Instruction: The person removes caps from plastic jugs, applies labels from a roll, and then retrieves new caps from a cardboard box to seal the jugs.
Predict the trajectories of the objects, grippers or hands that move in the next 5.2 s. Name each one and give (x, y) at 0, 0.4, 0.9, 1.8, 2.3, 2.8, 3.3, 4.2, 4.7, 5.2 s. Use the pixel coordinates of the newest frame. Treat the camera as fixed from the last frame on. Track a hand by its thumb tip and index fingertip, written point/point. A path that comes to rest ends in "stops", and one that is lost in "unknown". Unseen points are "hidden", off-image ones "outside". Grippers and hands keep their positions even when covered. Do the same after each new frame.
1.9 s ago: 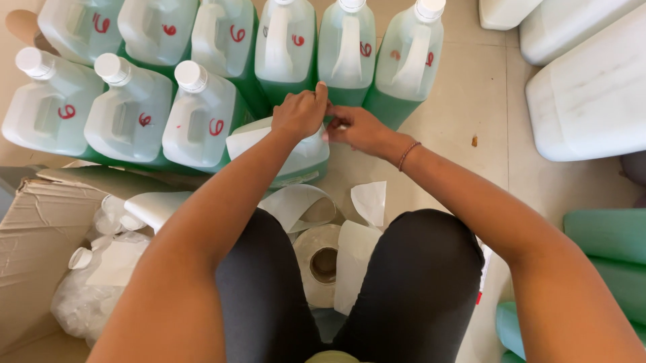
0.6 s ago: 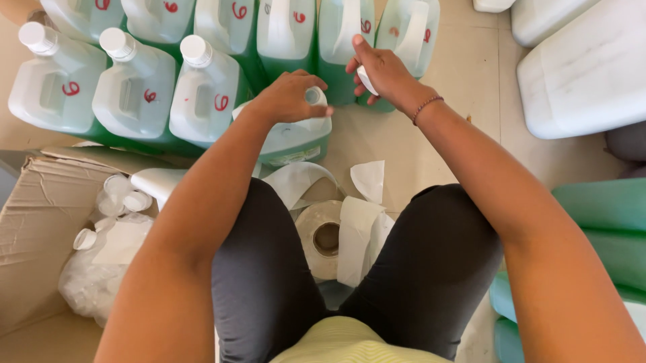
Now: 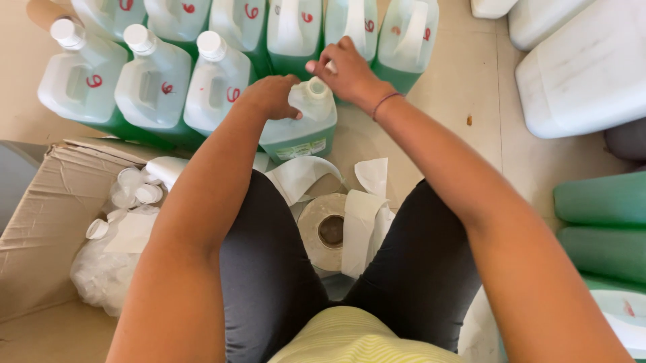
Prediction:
white screw cap: (329, 67) (328, 74) (326, 83) (324, 85) (324, 85) (327, 80) (332, 91) (329, 85) (326, 91) (321, 88)
left hand: (297, 117)/(298, 83) (292, 115)/(289, 101) (291, 113)/(290, 99) (291, 113)/(289, 98) (292, 114)/(288, 102) (292, 92)/(284, 90) (294, 106)/(291, 96) (341, 88)/(319, 82) (333, 101)/(335, 84) (351, 78)/(319, 36)
right hand: (312, 70)/(326, 69) (302, 86)/(315, 82) (327, 92)/(318, 70) (318, 102)/(323, 71) (316, 94)/(329, 71) (317, 88)/(337, 73) (325, 97)/(335, 80) (484, 177)/(501, 172) (470, 176)/(490, 174) (312, 47)/(323, 28)

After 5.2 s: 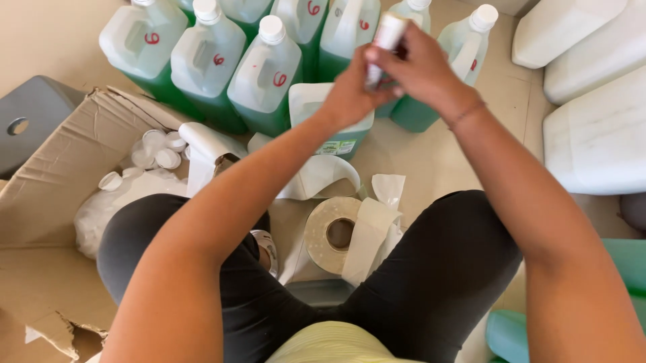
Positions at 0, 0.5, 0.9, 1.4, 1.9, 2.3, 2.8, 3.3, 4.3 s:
plastic jug of green liquid: (331, 123) (323, 121) (320, 120) (318, 121) (316, 117) (313, 118) (308, 117) (308, 118) (313, 123)
white screw cap: (365, 87) (345, 87) (342, 82) (334, 83) (330, 66) (325, 67) (322, 70) hidden hidden
white marker pen: (384, 48) (314, 84) (321, 87) (328, 92) (324, 95) (323, 96) (324, 98) (328, 98) (329, 99)
left hand: (399, 91)/(377, 46) (309, 108)/(303, 94) (317, 112)/(302, 100) (321, 115)/(304, 105) (321, 117)/(302, 105) (320, 119)/(300, 112) (321, 122)/(299, 111) (320, 121)/(304, 109) (320, 121)/(305, 112)
right hand: (371, 53)/(383, 39) (353, 103)/(359, 82) (349, 96)/(373, 88) (351, 101)/(364, 86) (339, 76)/(364, 66) (339, 71)/(361, 67) (337, 79)/(362, 68) (341, 72)/(361, 65) (342, 71)/(362, 69)

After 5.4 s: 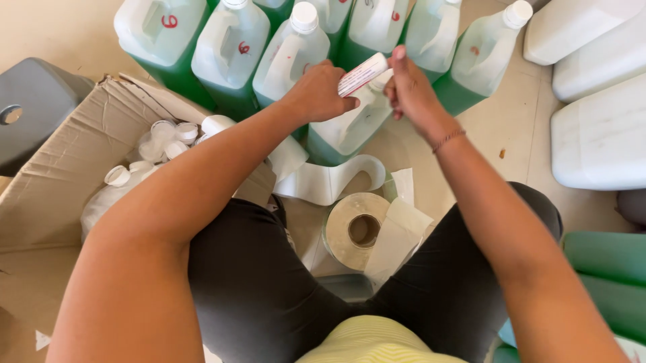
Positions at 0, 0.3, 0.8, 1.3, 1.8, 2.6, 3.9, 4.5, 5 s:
plastic jug of green liquid: (350, 123) (344, 136) (344, 136) (342, 117) (343, 120) (346, 122) (353, 120) (344, 135) (344, 135)
white marker pen: (361, 76) (415, 49) (425, 63) (409, 85) (395, 90) (395, 97) (415, 77) (420, 71) (418, 84)
red marker cap: hidden (354, 80) (389, 92) (323, 88) (333, 106) (336, 109) (336, 112) (348, 99) (357, 103)
left hand: (358, 104)/(343, 91) (383, 89)/(358, 81) (423, 108)/(392, 125) (331, 109)/(319, 93) (330, 128)/(326, 108) (335, 131)/(328, 111) (335, 132)/(329, 113) (359, 116)/(351, 105) (376, 117)/(363, 112)
right hand: (402, 52)/(384, 72) (416, 32)/(406, 56) (440, 38)/(425, 59) (381, 97)/(380, 94) (371, 100)/(370, 97) (370, 104)/(370, 100) (390, 81)/(388, 88) (404, 64)/(381, 74) (393, 82)/(378, 87)

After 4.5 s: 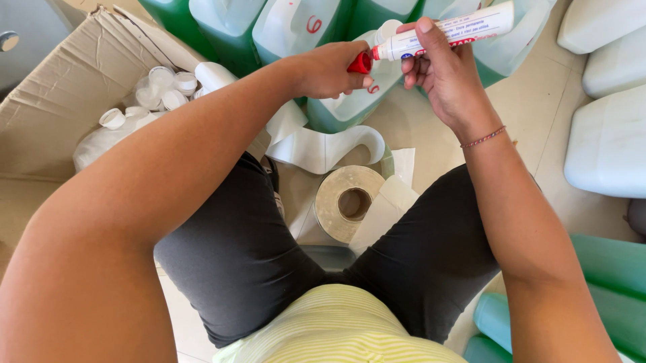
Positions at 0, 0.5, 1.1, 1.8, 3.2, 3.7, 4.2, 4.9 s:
plastic jug of green liquid: (348, 99) (348, 99) (348, 99) (360, 79) (350, 105) stops
white marker pen: (444, 32) (439, 48) (428, 47) hidden hidden hidden hidden hidden
red marker cap: (359, 64) (369, 67) (367, 81) hidden hidden hidden hidden hidden
plastic jug of green liquid: (517, 38) (517, 38) (517, 38) (517, 38) outside outside (515, 2) (480, 30)
left hand: (370, 83)/(363, 71) (388, 85)/(375, 79) (376, 89)/(369, 75) (368, 68)/(363, 24) (560, 27)/outside (542, 35)/(532, 2) (528, 26)/outside outside
right hand: (427, 21)/(399, 34) (411, 41)/(393, 48) (390, 48)/(379, 63) (507, 214)/(502, 221) (525, 49)/(508, 42) (523, 61)/(498, 52) (512, 53)/(480, 48) (475, 64)/(464, 68)

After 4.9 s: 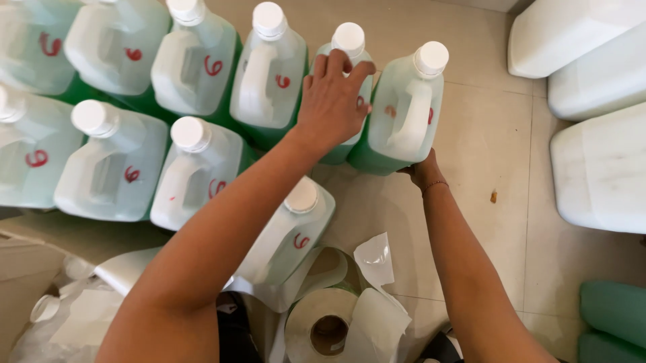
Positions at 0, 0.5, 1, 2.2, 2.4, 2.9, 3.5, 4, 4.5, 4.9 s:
plastic jug of green liquid: (288, 234) (288, 234) (290, 223) (296, 241) (324, 245) (438, 226) (467, 134) (479, 131) (476, 148) (476, 148)
white screw cap: (301, 195) (301, 195) (295, 202) (300, 225) (363, 258) (499, 212) (515, 86) (529, 82) (525, 101) (525, 101)
plastic jug of green liquid: (402, 111) (408, 126) stops
plastic jug of green liquid: (199, 176) (199, 176) (199, 176) (199, 176) (199, 176) (199, 176) (199, 176) (199, 176) (239, 183) (348, 233)
left hand: (363, 113)/(372, 74) (328, 180)/(332, 140) (293, 238)/(270, 222) (300, 236)/(289, 217) (335, 244)/(330, 219) (463, 220)/(449, 198) (503, 134)/(480, 96) (388, 149)/(394, 135) (232, 193)/(221, 176) (344, 244)/(342, 219)
right hand: (410, 138)/(402, 140) (455, 130)/(442, 127) (336, 180)/(322, 163) (346, 197)/(352, 168) (377, 225)/(371, 219) (458, 251)/(442, 232) (493, 163)/(472, 152) (494, 169)/(471, 162) (361, 207)/(358, 202) (352, 239)/(349, 235)

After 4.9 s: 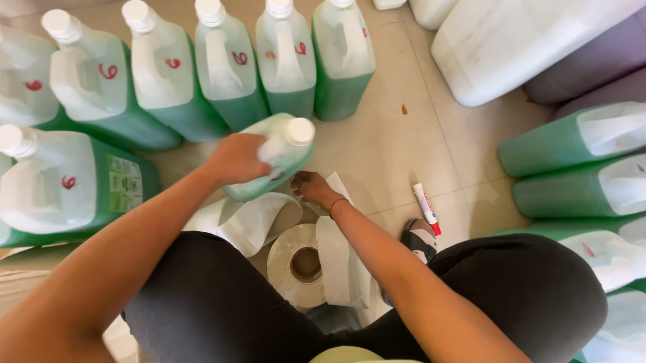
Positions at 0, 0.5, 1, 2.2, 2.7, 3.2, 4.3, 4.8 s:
plastic jug of green liquid: (268, 156) (387, 103) (396, 40) (401, 47) stops
plastic jug of green liquid: (71, 184) (71, 184) (71, 184) (155, 180) (202, 176) (178, 175) (99, 187) (99, 187)
left hand: (270, 168)/(263, 153) (413, 98)/(400, 97) (429, 42)/(406, 38) (155, 192)/(134, 181) (177, 180)/(163, 171) (136, 179)/(121, 183) outside unknown
right hand: (294, 181)/(292, 181) (406, 135)/(395, 133) (438, 51)/(410, 57) (346, 157)/(348, 165) (256, 174)/(260, 167) (194, 168)/(192, 180) (138, 186)/(162, 176) (181, 179)/(198, 156)

